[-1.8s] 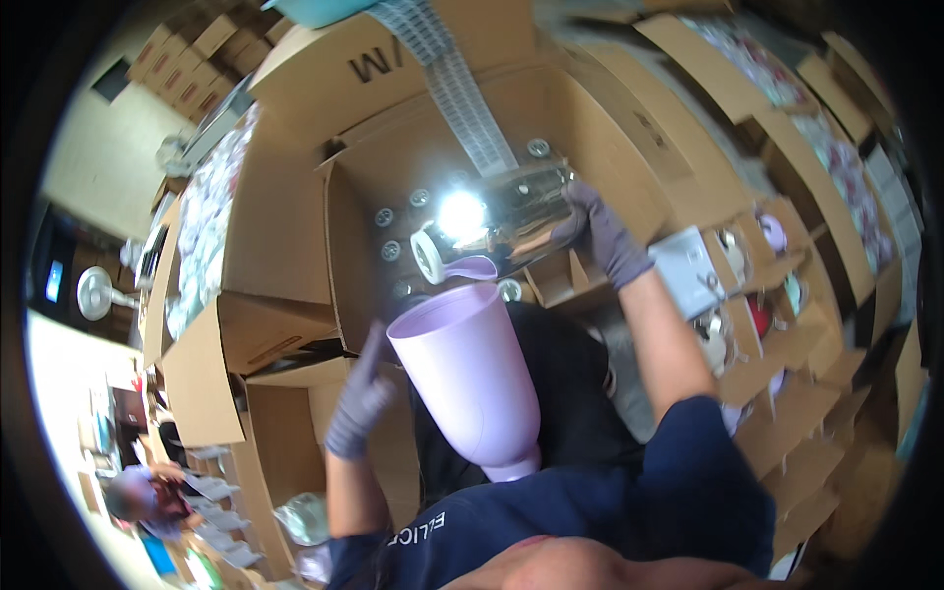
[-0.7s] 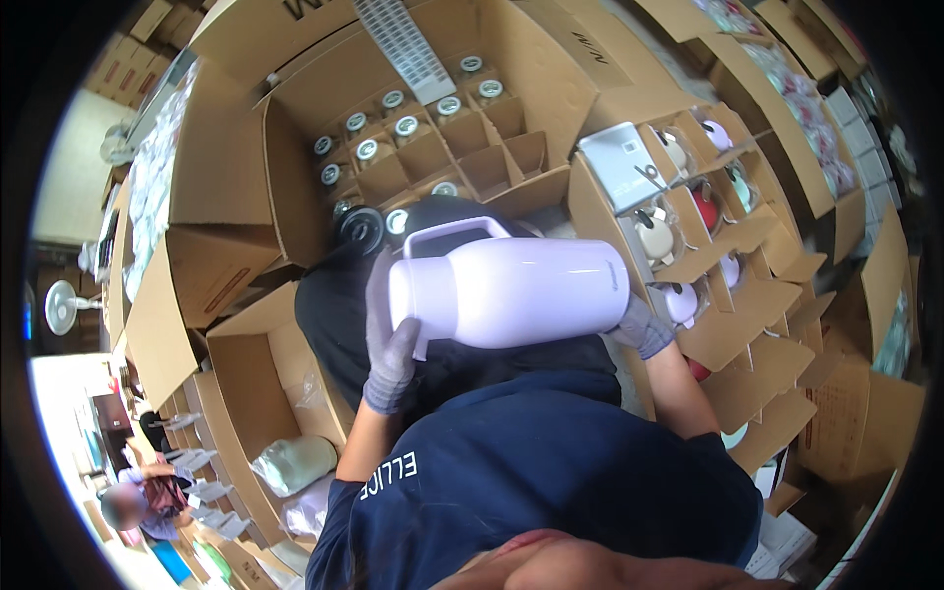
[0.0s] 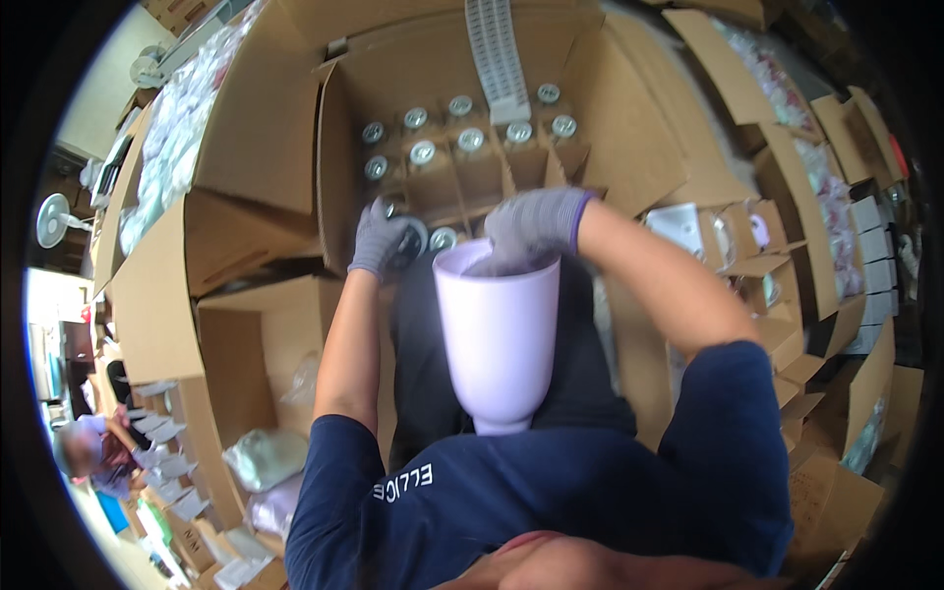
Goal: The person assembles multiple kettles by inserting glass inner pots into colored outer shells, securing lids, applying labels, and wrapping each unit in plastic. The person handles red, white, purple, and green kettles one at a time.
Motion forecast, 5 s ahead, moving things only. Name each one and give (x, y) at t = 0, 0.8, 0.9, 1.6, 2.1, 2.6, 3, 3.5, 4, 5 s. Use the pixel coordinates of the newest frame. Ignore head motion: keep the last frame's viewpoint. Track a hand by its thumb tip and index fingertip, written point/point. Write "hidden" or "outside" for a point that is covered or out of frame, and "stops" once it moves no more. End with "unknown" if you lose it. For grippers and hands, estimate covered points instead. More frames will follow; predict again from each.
purple kettle shell: (499, 336) (497, 318) (498, 319) (494, 313) (496, 308) (498, 314) (506, 306) (513, 305) (518, 345) (519, 427)
black round base cap: (404, 239) (491, 249) (490, 248) (475, 244) (484, 240) (483, 251) (497, 243) (502, 240) (511, 274) (533, 378)
left hand: (404, 219)/(381, 197) (446, 253)/(470, 229) (445, 256)/(471, 238) (421, 211)/(439, 197) (442, 233)/(441, 193) (433, 218)/(455, 195) (461, 227)/(468, 189) (438, 188)/(456, 168) (511, 248)/(514, 206) (511, 325)/(516, 330)
right hand: (466, 281)/(516, 254) (545, 240)/(512, 229) (550, 244)/(517, 230) (544, 291)/(503, 229) (545, 235)/(526, 194) (532, 285)/(519, 209) (549, 243)/(531, 189) (568, 297)/(530, 192) (586, 348)/(548, 275) (711, 252)/(712, 250)

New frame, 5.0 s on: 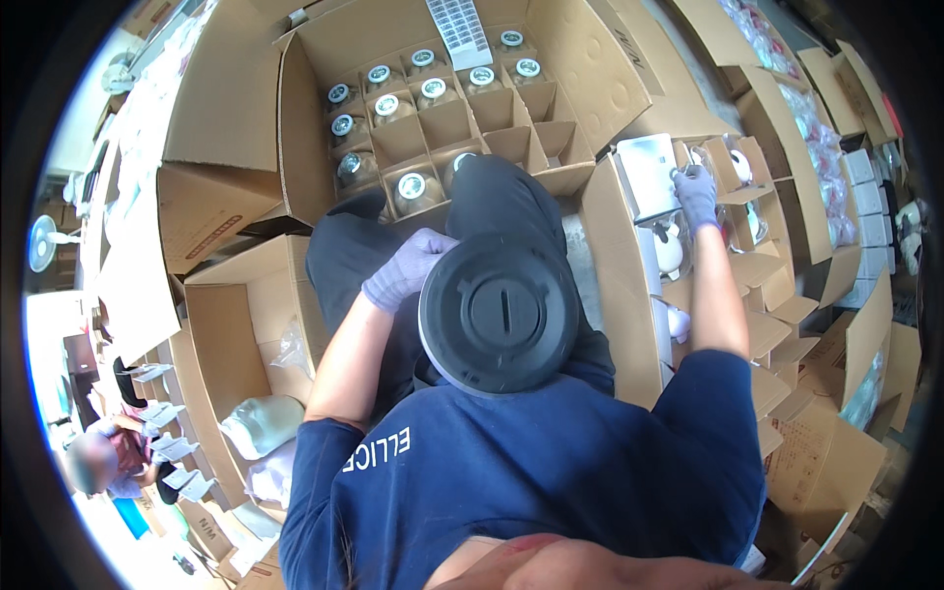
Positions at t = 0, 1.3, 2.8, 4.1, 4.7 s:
purple kettle shell: (487, 361) (466, 246) (466, 246) (514, 329) (462, 217)
black round base cap: (500, 313) (511, 202) (511, 202) (541, 260) hidden
small metal key tool: (679, 176) (660, 187) stops
strip of barcode labels: (459, 29) (459, 29) (450, 1) outside outside
left hand: (468, 258)/(475, 264) (422, 165)/(409, 149) (392, 97)/(387, 88) (499, 287)/(475, 205) (448, 273)/(392, 218)
right hand: (680, 175)/(681, 173) (655, 195)/(667, 195) (475, 61)/(470, 55) (552, 279)/(524, 200) (509, 88)/(480, 122)

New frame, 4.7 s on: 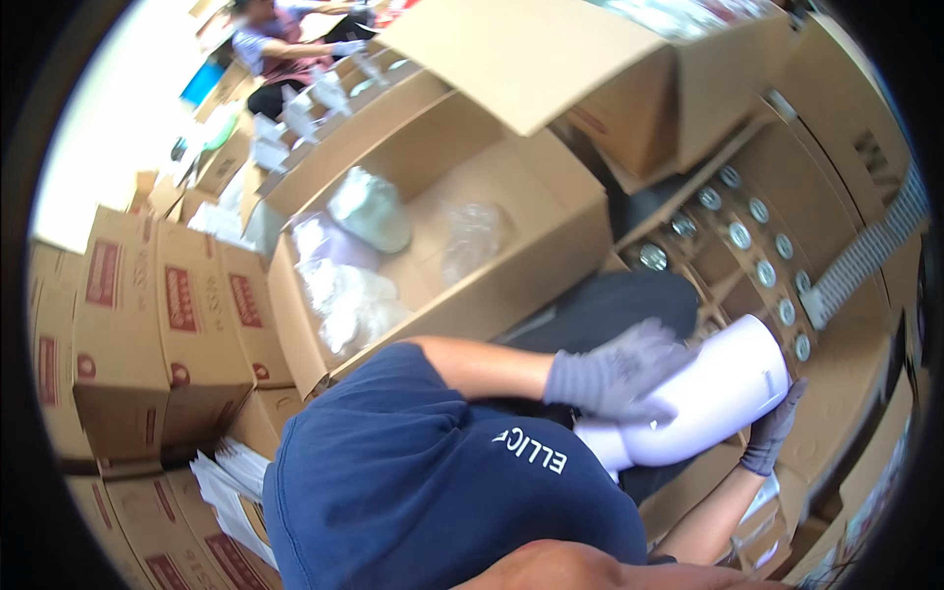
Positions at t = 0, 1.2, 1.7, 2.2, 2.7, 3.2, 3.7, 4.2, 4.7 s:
purple kettle shell: (704, 395) (674, 408) (674, 408) (674, 408) (674, 408) (661, 401) (667, 371) (725, 499) outside
clear plastic bag: (354, 307) (345, 303) (809, 313) (801, 256) (736, 323) (740, 321) (666, 339) (735, 499) outside
left hand: (666, 417)/(697, 344) (322, 297)/(323, 297) (712, 352)/(808, 120) (784, 268)/(801, 252) (677, 288)/(681, 287) (648, 342)/(649, 328) (601, 348)/(602, 346) (618, 553)/(662, 537) (699, 440)/(718, 441)
right hand: (805, 378)/(769, 356) (774, 447)/(801, 416) (879, 307)/(871, 299) (786, 283)/(816, 272) (747, 392)/(740, 378) (705, 429)/(719, 426) (565, 480)/(608, 458) (630, 527)/(674, 526) outside

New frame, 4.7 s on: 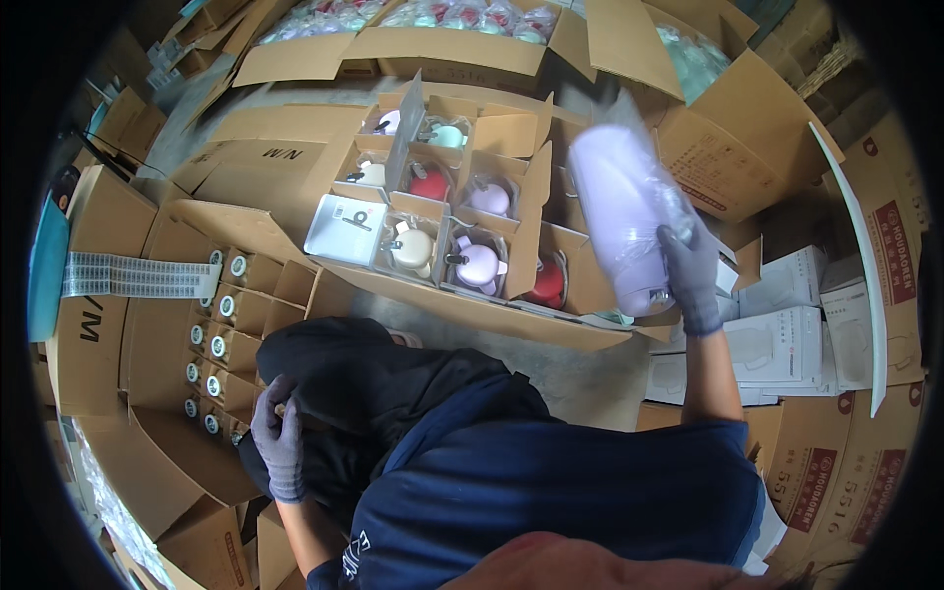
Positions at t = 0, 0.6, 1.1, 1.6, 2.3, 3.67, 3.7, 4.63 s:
purple kettle shell: (627, 214) (531, 185) (549, 194) (566, 203) (587, 196) (569, 213) (569, 213) hidden
clear plastic bag: (630, 206) (531, 185) (549, 194) (566, 203) (587, 196) (569, 213) (569, 213) hidden
white kettle shell: hidden hidden outside outside (313, 574) hidden hidden (307, 463)
left hand: (291, 403)/(283, 381) (327, 583)/(316, 583) outside (367, 562)/(335, 560) outside (318, 510)/(279, 494) (319, 514)/(280, 498) (213, 454)/(187, 440)
right hand: (660, 228)/(670, 198) (412, 146)/(419, 150) (414, 172)/(424, 168) (554, 156)/(570, 149) (581, 156)/(586, 153) (563, 159)/(569, 149) (570, 155)/(575, 146) (278, 399)/(255, 387)

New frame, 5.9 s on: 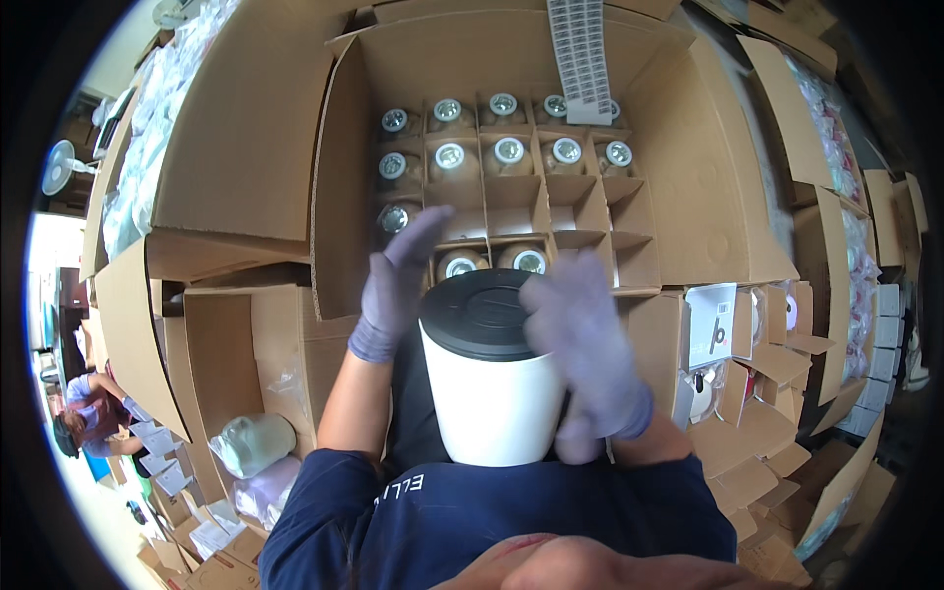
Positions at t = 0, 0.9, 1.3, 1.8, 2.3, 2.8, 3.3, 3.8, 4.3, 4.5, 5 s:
white kettle shell: (494, 401) (494, 373) (494, 373) (494, 373) (494, 373) (477, 388) (524, 433) (535, 416) (520, 385) (516, 399) (500, 413)
black round base cap: (490, 311) (429, 190) (415, 249) (415, 244) (415, 244) (415, 244) (415, 244) (415, 244) (415, 248) (428, 237) (508, 332)
silver glass inner pot: (509, 152) (509, 152) (508, 150) (467, 114) (555, 147) (603, 229) (642, 398) (587, 366) (510, 320) (509, 344) hidden
left hand: (357, 258)/(428, 204) (419, 204)/(422, 195) (422, 261)/(372, 233) (442, 111)/(348, 36) (487, 202)/(449, 58) (436, 450)/(417, 323) (423, 514)/(375, 422) (438, 482)/(406, 424) (420, 233)/(400, 205) (419, 234)/(380, 213) (452, 366)/(488, 320)
right hand: (581, 322)/(568, 247) (496, 203)/(495, 175) (501, 157)/(512, 132) (607, 141)/(671, 65) (631, 221)/(606, 178) (713, 241)/(678, 187) (642, 408)/(638, 370) (634, 414)/(629, 382) (507, 340)/(548, 315) (522, 331)/(538, 308) (578, 342)/(536, 315)

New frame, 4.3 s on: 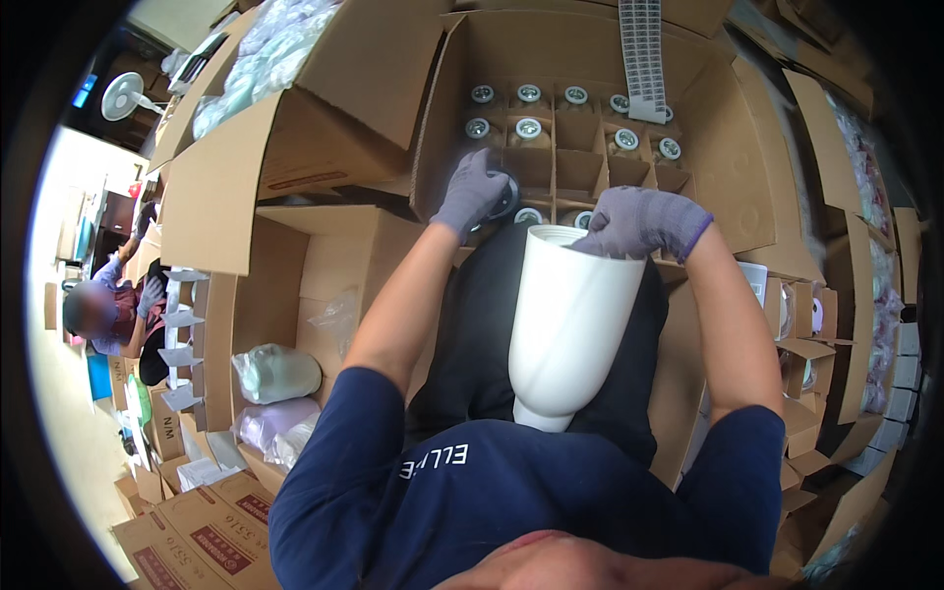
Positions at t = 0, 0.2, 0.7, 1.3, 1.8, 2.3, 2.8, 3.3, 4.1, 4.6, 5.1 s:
white kettle shell: (572, 324) (570, 331) (560, 323) (549, 330) (548, 332) (563, 326) (563, 325) (547, 339) (608, 414) (647, 371) (647, 343)
black round base cap: (494, 195) (500, 200) (582, 236) (561, 234) (559, 241) (579, 235) (585, 234) (559, 235) hidden hidden hidden
left hand: (504, 179)/(488, 155) (494, 193)/(462, 170) (545, 228)/(570, 216) (536, 193)/(563, 204) (528, 204)/(552, 196) (519, 190)/(546, 177) (543, 187)/(565, 163) (560, 213)/(587, 208) (489, 451)/(515, 371) (541, 432)/(608, 367) (497, 467)/(514, 361)
right hand: (578, 252)/(610, 248) (593, 238)/(604, 235) (642, 238)/(607, 223) (632, 283)/(612, 228) (606, 284)/(585, 226) (635, 289)/(620, 217) (623, 260)/(629, 188) (579, 339)/(583, 215) (715, 436)/(703, 404) (712, 384)/(694, 353) (723, 345)/(702, 325)

